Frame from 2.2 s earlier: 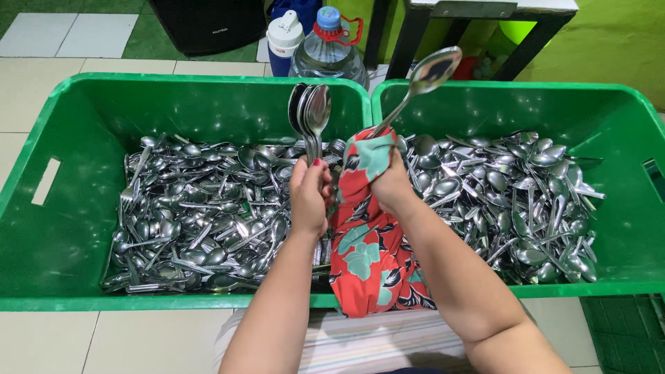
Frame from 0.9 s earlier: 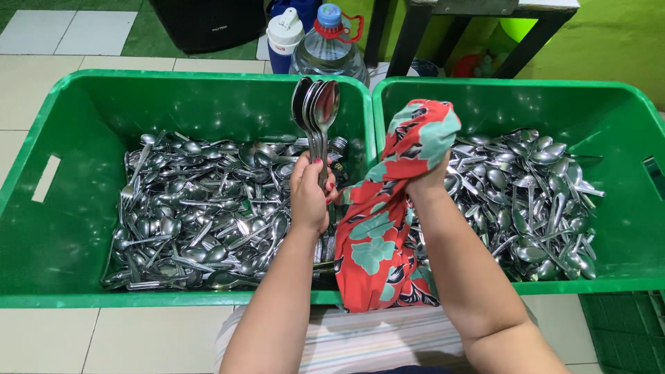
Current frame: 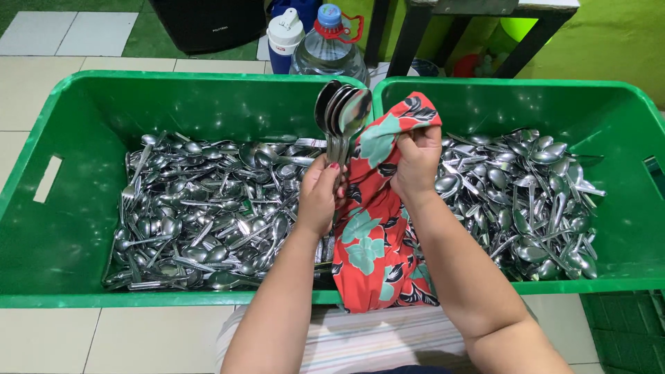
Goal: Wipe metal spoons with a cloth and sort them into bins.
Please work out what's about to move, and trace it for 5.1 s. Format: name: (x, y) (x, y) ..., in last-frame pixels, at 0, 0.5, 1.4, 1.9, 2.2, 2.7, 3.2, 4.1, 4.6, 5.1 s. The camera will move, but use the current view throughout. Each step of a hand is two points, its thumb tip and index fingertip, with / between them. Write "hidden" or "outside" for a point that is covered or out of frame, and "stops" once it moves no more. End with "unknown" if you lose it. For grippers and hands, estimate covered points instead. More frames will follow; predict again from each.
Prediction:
red floral cloth: (376, 213) (376, 218) (378, 214) (377, 217) (379, 217) (379, 215) (380, 212) (377, 222) (375, 227) (381, 216)
bunch of metal spoons: (339, 133) (336, 133) (360, 141) (347, 137) (346, 139) (341, 138) (340, 135) (327, 133) (324, 131) (320, 135)
metal spoon: hidden hidden hidden (371, 131) (370, 140) (367, 154) (364, 166) (373, 129) (372, 130) (401, 128)
left hand: (337, 163)/(345, 171) (358, 167)/(349, 162) (355, 168)/(360, 178) (357, 164)/(355, 171) (356, 170)/(354, 176) (353, 172)/(350, 179) (352, 170)/(348, 177) (348, 164)/(343, 172) (341, 179)/(340, 172) (349, 171)/(339, 172)
right hand: (395, 132)/(412, 115) (372, 147)/(387, 131) (415, 123)/(387, 120) (405, 122)/(387, 133) (399, 123)/(395, 144) (380, 138)/(382, 133) (393, 122)/(397, 117) (398, 128)/(389, 151) (356, 144)/(355, 157) (411, 119)/(408, 137)

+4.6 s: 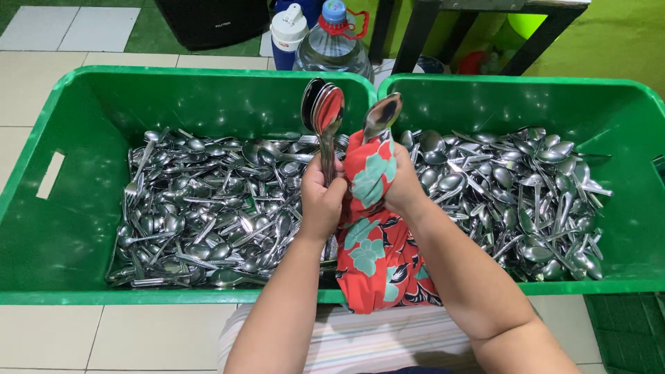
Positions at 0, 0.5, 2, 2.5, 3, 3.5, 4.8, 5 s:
red floral cloth: (377, 226) (383, 216) (385, 212) (379, 217) (379, 217) (379, 212) (377, 220) (375, 224)
bunch of metal spoons: (325, 131) (321, 134) (333, 128) (341, 133) (341, 132) (340, 132) (326, 129) (325, 130)
metal spoon: (374, 130) (403, 128) hidden hidden hidden hidden hidden hidden
metal spoon: hidden hidden (346, 128) (381, 135) (386, 133) (366, 165) (374, 129) (375, 133)
left hand: (343, 179)/(342, 172) (351, 171)/(340, 172) (336, 157)/(343, 153) (359, 168)/(356, 169) (358, 169)/(354, 166) (358, 169)/(353, 168) (348, 165)/(341, 165) (346, 163)/(340, 163)
right hand: (357, 143)/(356, 157) (413, 118)/(410, 137) (433, 117)/(416, 133) (394, 124)/(389, 135) (391, 133)/(388, 142) (398, 122)/(399, 123) (381, 134)/(379, 147) (367, 144)/(366, 157)

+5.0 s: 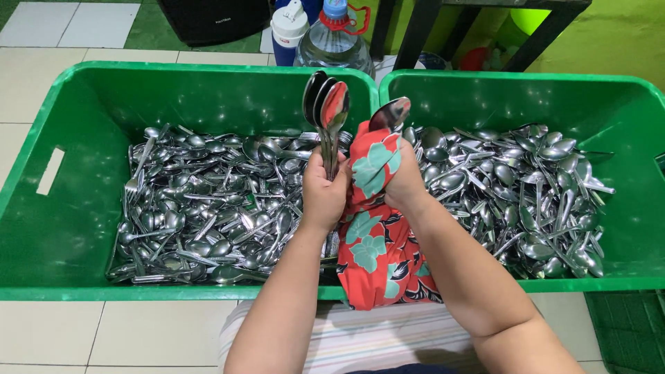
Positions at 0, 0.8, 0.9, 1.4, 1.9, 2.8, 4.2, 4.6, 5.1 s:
red floral cloth: (377, 220) (384, 208) (384, 208) (379, 216) (377, 215) (382, 210) (383, 209) (382, 211) (377, 222)
metal spoon: (377, 128) (410, 122) (410, 121) (416, 104) (443, 83) hidden hidden hidden hidden
metal spoon: hidden hidden hidden hidden hidden (374, 140) (373, 152) (371, 144) (368, 128)
left hand: (348, 159)/(342, 159) (353, 159)/(340, 159) (354, 158)/(340, 160) (353, 157)/(337, 159) (325, 154)/(334, 155) (361, 159)/(350, 163) (360, 163)/(346, 167) (357, 163)/(342, 164) (339, 165)/(337, 161)
right hand: (370, 139)/(369, 153) (405, 115)/(404, 132) (404, 116)/(404, 134) (380, 129)/(378, 140) (397, 114)/(382, 120) (424, 108)/(404, 118) (405, 120)/(403, 124) (400, 125)/(402, 140) (361, 147)/(360, 154)

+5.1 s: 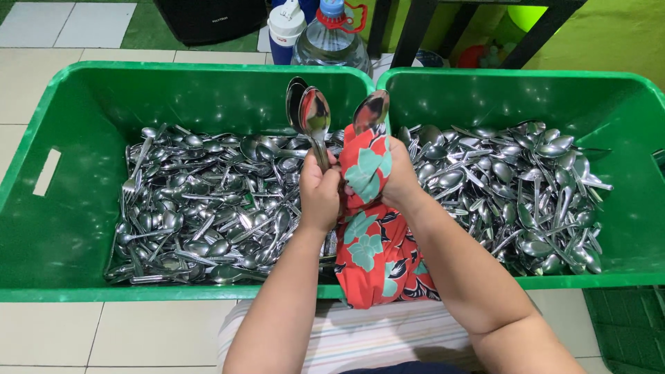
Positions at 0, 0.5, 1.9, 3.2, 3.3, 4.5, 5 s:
red floral cloth: (375, 221) (380, 205) (374, 217) (379, 212) stops
bunch of metal spoons: (313, 129) (318, 125) (304, 126) (320, 126) (321, 127) (335, 130) (326, 129)
metal spoon: (366, 127) (407, 118) (425, 86) hidden hidden hidden hidden
metal spoon: hidden hidden hidden (365, 136) (370, 130) (368, 163) (369, 141)
left hand: (337, 164)/(334, 160) (344, 168)/(339, 160) (333, 149)/(327, 157) (351, 159)/(342, 160) (355, 158)/(345, 160) (358, 169)/(349, 169) (355, 162)/(344, 165)
right hand: (358, 146)/(358, 153) (404, 117)/(400, 127) (379, 136)/(372, 142) (414, 104)/(388, 139) (408, 113)/(371, 128) (395, 120)/(398, 119) (403, 122)/(400, 132)

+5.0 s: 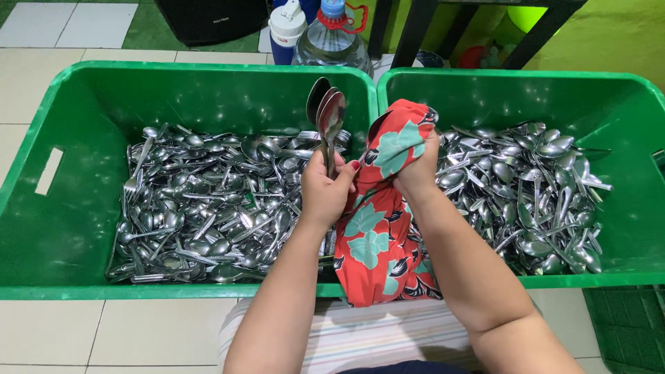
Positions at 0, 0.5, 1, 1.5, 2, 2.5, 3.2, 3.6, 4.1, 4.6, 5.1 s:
bunch of metal spoons: (327, 129) (320, 129) (321, 129) (319, 128) (316, 128) (318, 128) (305, 128) (301, 128) (315, 122) (326, 123) (333, 126)
metal spoon: (370, 141) (370, 126) (376, 125) (410, 124) (409, 120) (409, 118) (412, 108) (416, 95) (442, 66) (436, 90) hidden
metal spoon: hidden hidden hidden hidden hidden hidden hidden hidden hidden (338, 125) (380, 125)
left hand: (356, 162)/(345, 165) (349, 159)/(338, 164) (351, 161)/(344, 163) (349, 161)/(335, 163) (352, 157)/(334, 162) (357, 157)/(337, 160) (352, 158)/(326, 158) (348, 155)/(324, 157) (325, 158)/(336, 144) (333, 150)/(340, 145) (357, 160)/(349, 161)
right hand: (404, 123)/(401, 132) (379, 129)/(380, 146) (369, 139)/(366, 154) (406, 111)/(403, 119) (399, 117)/(397, 124) (394, 119)/(390, 126) (377, 136)/(370, 141) (367, 146)/(362, 143) (406, 122)/(395, 131) (428, 116)/(411, 126) (395, 116)/(376, 127)

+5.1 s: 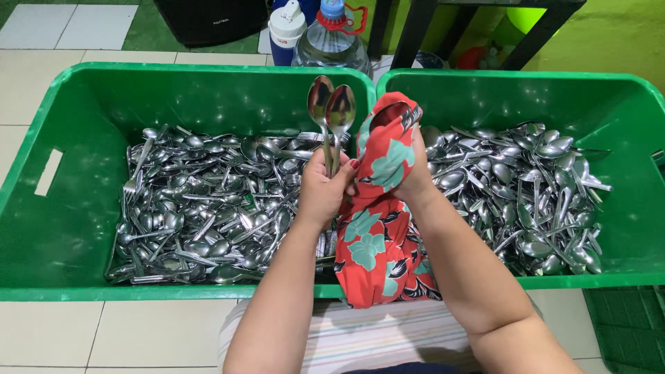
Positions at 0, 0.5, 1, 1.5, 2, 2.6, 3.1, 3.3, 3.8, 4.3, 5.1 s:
bunch of metal spoons: (331, 126) (337, 128) (333, 127) (323, 126) (318, 128) (317, 127) (314, 126) (319, 125) (316, 126) stops
metal spoon: (378, 124) (371, 143) (365, 161) (368, 143) (366, 141) (371, 125) (381, 125) (403, 118) (406, 118) (406, 102) (438, 65)
left hand: (356, 160)/(349, 160) (358, 164)/(350, 164) (354, 164)/(346, 164) (349, 161)/(339, 162) (348, 160)/(337, 162) (346, 158)/(336, 161) (333, 162)/(336, 158) (343, 164)/(340, 160) (350, 157)/(335, 159) (355, 158)/(333, 158) (330, 154)/(334, 152)
right hand: (394, 115)/(374, 126) (381, 130)/(383, 131) (398, 117)/(399, 121) (397, 122)/(402, 126) (397, 124)/(395, 129) (374, 130)/(373, 142) (372, 134)/(370, 138) (402, 113)/(398, 122) (403, 115)/(403, 127) (388, 118)/(391, 131) (399, 113)/(392, 120)

